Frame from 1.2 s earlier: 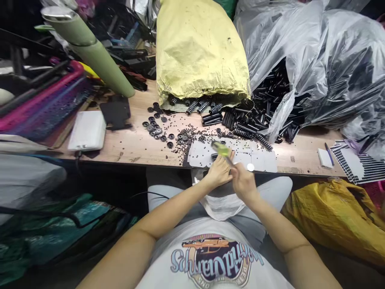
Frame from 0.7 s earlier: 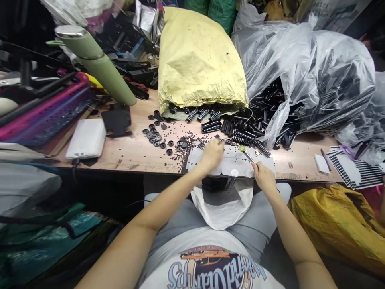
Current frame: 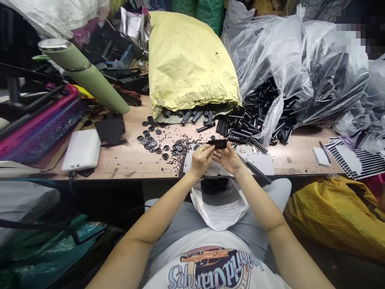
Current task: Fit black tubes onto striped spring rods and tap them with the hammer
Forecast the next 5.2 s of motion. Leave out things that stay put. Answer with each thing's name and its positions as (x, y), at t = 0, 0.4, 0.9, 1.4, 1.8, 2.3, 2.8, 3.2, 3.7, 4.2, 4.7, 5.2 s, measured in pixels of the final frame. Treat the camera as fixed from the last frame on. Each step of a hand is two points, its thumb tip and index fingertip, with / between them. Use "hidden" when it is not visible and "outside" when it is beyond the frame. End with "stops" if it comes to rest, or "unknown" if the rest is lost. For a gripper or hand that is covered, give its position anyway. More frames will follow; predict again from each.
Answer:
small hammer with yellow-green head: (253, 168) (253, 168) (253, 168) (253, 168) (253, 168) (253, 168) (253, 168) (247, 163) (242, 168) (241, 157) (254, 164) (254, 164)
black tube: (217, 144) (209, 130) (256, 141) (233, 171) (227, 169) (219, 169) (218, 165) (224, 160) (226, 160) (229, 165) hidden hidden
striped spring rod: hidden hidden (239, 138) (215, 151) (210, 147) (214, 166) (215, 169) hidden hidden hidden hidden hidden
black tube: hidden hidden hidden hidden hidden hidden hidden hidden hidden hidden (220, 148) (246, 161)
left hand: (214, 150)/(217, 148) (195, 138)/(197, 131) (233, 139)/(234, 138) (209, 159)/(207, 154) (212, 150)/(215, 140) (216, 149)/(222, 149) (221, 151)/(224, 155) (220, 164)/(226, 157) (225, 168)/(228, 157) (226, 166)/(228, 162) (220, 149)/(222, 148) (235, 140)/(236, 140)
right hand: (227, 142)/(215, 147) (202, 139)/(216, 122) (243, 145)/(263, 130) (226, 184)/(235, 159) (219, 183)/(227, 156) (212, 192)/(220, 148) (213, 180)/(219, 149) (234, 164)/(240, 155) (243, 169)/(243, 176) (243, 162)/(245, 167) (247, 151)/(234, 154) (237, 168)/(246, 153)

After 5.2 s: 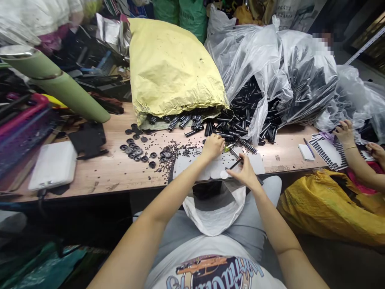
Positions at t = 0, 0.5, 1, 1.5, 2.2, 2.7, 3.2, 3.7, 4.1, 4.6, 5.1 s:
small hammer with yellow-green head: (239, 160) (239, 160) (239, 160) (239, 160) (239, 160) (240, 161) (236, 172) (223, 169) (238, 160) (240, 165) (240, 165)
black tube: (235, 164) (224, 168) (226, 168) (207, 171) (209, 166) (218, 164) (219, 162) hidden hidden hidden hidden
striped spring rod: (226, 142) (213, 148) (206, 151) (206, 159) (207, 171) hidden hidden hidden hidden hidden hidden
black tube: hidden hidden hidden hidden hidden hidden hidden hidden (208, 130) (225, 157) (219, 171)
left hand: (224, 144)/(225, 143) (210, 153)/(211, 150) (208, 155)/(211, 148) unknown
right hand: (226, 171)/(235, 156) (217, 174)/(230, 157) (219, 176)/(227, 156) (206, 186)/(206, 152) (206, 182)/(207, 151) (232, 167)/(238, 159) (241, 178)/(241, 182) (228, 176)/(229, 178) (241, 163)/(244, 163) (217, 166)/(227, 144) (213, 182)/(221, 159)

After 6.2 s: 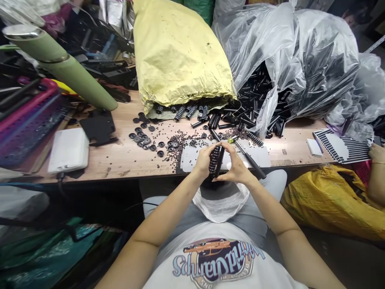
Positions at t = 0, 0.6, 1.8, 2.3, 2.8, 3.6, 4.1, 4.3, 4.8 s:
small hammer with yellow-green head: (247, 157) (247, 157) (237, 157) (244, 150) (244, 150) (244, 150) (244, 150) (247, 154) (240, 160)
black tube: (220, 161) (221, 153) hidden hidden hidden hidden hidden hidden hidden
black tube: (215, 136) (215, 136) (215, 136) (224, 135) (220, 159) (217, 156) (221, 155) (224, 154) (223, 152)
striped spring rod: hidden hidden hidden (204, 112) (202, 104) (213, 156) (218, 159) hidden hidden
left hand: (217, 142)/(221, 145) (223, 154)/(224, 147) (225, 160)/(228, 157) (222, 141)/(222, 147) (209, 110)/(207, 105) (216, 141)/(219, 139) (223, 155)/(222, 146) (218, 159)/(224, 151) (218, 158)/(223, 152)
right hand: (213, 183)/(221, 143) (215, 167)/(222, 144) (241, 164)/(243, 168) (231, 157)/(239, 141) (214, 169)/(223, 146) (210, 176)/(219, 137) (214, 167)/(220, 144) (235, 160)/(242, 150) (247, 168)/(246, 173)

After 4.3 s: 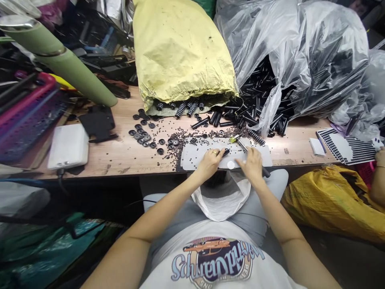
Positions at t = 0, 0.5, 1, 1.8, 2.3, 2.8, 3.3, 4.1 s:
small hammer with yellow-green head: (248, 153) (241, 160) (228, 159) (248, 159) (248, 159) (248, 159) (248, 159) (245, 153)
black tube: (200, 123) (200, 123) (200, 123) (219, 143) (211, 154) (218, 154) (217, 155) (223, 150)
striped spring rod: hidden (180, 109) (180, 109) (180, 109) (179, 112) (207, 149) (214, 159) hidden
left hand: (218, 157)/(225, 149) (218, 157)/(223, 151) (226, 159)/(228, 151) (215, 139)/(212, 144) (188, 112)/(182, 111) (207, 131)/(214, 134) (216, 140)/(219, 148) (218, 156)/(223, 150)
right hand: (235, 159)/(243, 149) (247, 168)/(247, 172) (234, 168)/(234, 168) (211, 152)/(220, 127) (204, 163)/(214, 141) (210, 171)/(218, 135) (210, 174)/(214, 140) (248, 157)/(250, 158)

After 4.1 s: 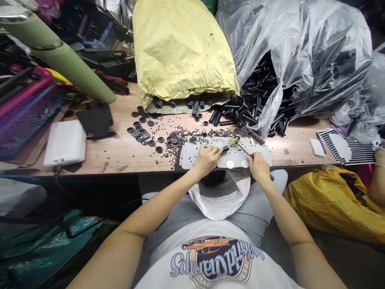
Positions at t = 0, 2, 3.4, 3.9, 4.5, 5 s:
pale yellow woven sack: (183, 50) (183, 50) (165, 31) (165, 38) (171, 45) (171, 45)
bunch of striped spring rods: hidden hidden hidden (170, 101) (181, 110) (196, 122)

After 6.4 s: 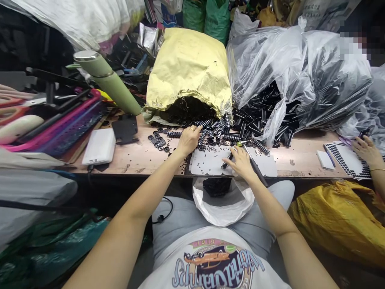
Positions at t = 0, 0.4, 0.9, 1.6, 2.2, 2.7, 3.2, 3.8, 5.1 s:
black tube: (228, 161) (227, 157) (224, 155) (220, 152) (222, 150) (224, 162) (222, 161) (225, 158) (236, 174)
striped spring rod: (197, 128) (215, 154) (216, 156) (202, 153) (205, 155) (214, 152) (218, 162) (223, 162) hidden
left hand: (203, 133)/(205, 128) (218, 154)/(220, 151) (219, 157)/(220, 152) (206, 153)/(204, 145) (218, 150)/(213, 148) (227, 157)/(222, 149) (223, 148)/(224, 148) (228, 160)/(227, 148) (233, 162)/(233, 158)
right hand: (224, 158)/(230, 147) (231, 143)/(230, 141) (221, 155)/(220, 151) (214, 163)/(212, 162) (232, 156)/(234, 157) (221, 176)/(220, 146) (215, 179)/(222, 144) (218, 170)/(224, 147) (252, 164)/(254, 168)

